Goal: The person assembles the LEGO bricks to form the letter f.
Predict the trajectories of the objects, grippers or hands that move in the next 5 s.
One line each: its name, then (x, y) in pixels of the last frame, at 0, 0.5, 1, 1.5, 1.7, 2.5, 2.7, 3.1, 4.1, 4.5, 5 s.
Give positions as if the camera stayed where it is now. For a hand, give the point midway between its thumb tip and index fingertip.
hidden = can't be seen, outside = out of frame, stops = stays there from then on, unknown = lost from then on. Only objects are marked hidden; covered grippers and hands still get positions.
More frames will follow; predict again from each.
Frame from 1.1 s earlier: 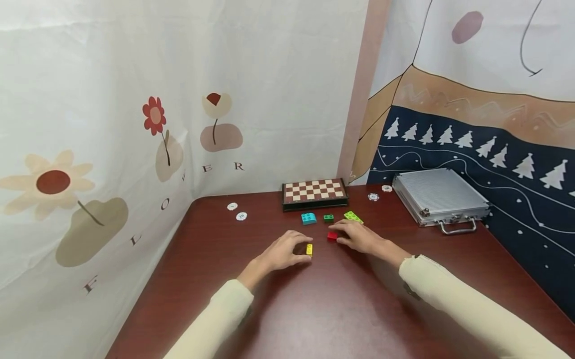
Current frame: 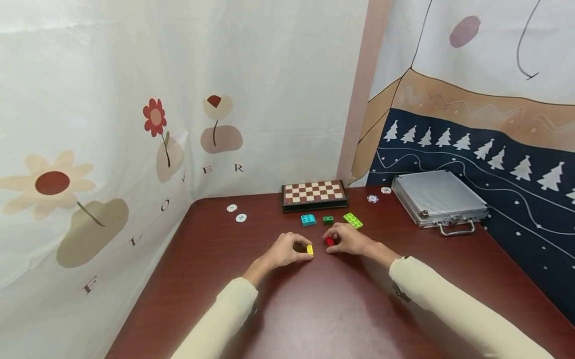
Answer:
red LEGO brick: (330, 241) (329, 241) (317, 243) (312, 245) stops
right hand: (318, 245) (318, 244) (307, 246) (301, 248) (300, 248) (299, 248) (299, 249) (299, 250) (332, 221) (342, 218) (343, 221)

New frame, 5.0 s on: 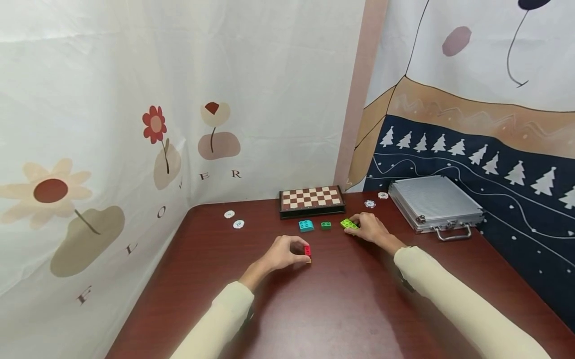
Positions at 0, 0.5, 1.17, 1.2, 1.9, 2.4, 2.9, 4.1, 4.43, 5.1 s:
long lime green LEGO brick: (349, 225) (348, 226) (332, 232) (331, 233) (313, 246) (308, 249) (308, 249) (303, 247) (295, 245) (293, 244)
left hand: (302, 255) (302, 256) (302, 256) (302, 256) (302, 256) (302, 255) (302, 255) (295, 253) (286, 251) (285, 246)
right hand: (341, 226) (340, 226) (323, 233) (322, 234) (304, 249) (300, 250) (298, 250) (316, 225) (321, 223) (318, 228)

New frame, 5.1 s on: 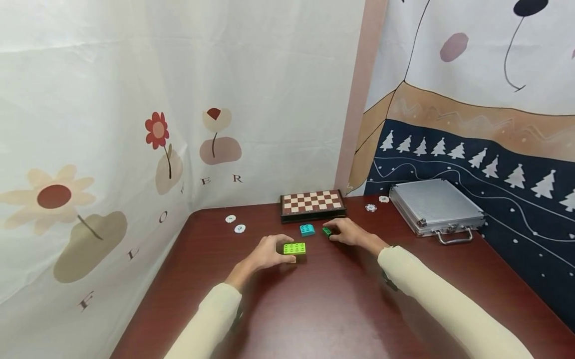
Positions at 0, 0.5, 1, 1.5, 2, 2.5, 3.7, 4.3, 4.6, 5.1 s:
small dark green LEGO brick: (327, 231) (326, 234) (318, 227) (297, 237) (290, 242) stops
right hand: (319, 232) (318, 236) (308, 229) (288, 238) (280, 246) (280, 247) (282, 243) (300, 228) stops

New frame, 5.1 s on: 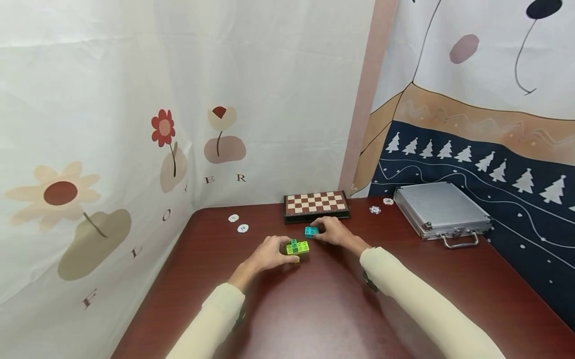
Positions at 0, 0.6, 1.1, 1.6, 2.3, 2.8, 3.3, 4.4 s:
turquoise LEGO brick: (312, 231) (311, 231) (312, 227) (309, 229) (297, 237) stops
right hand: (304, 231) (300, 233) (302, 228) (298, 230) (288, 239) stops

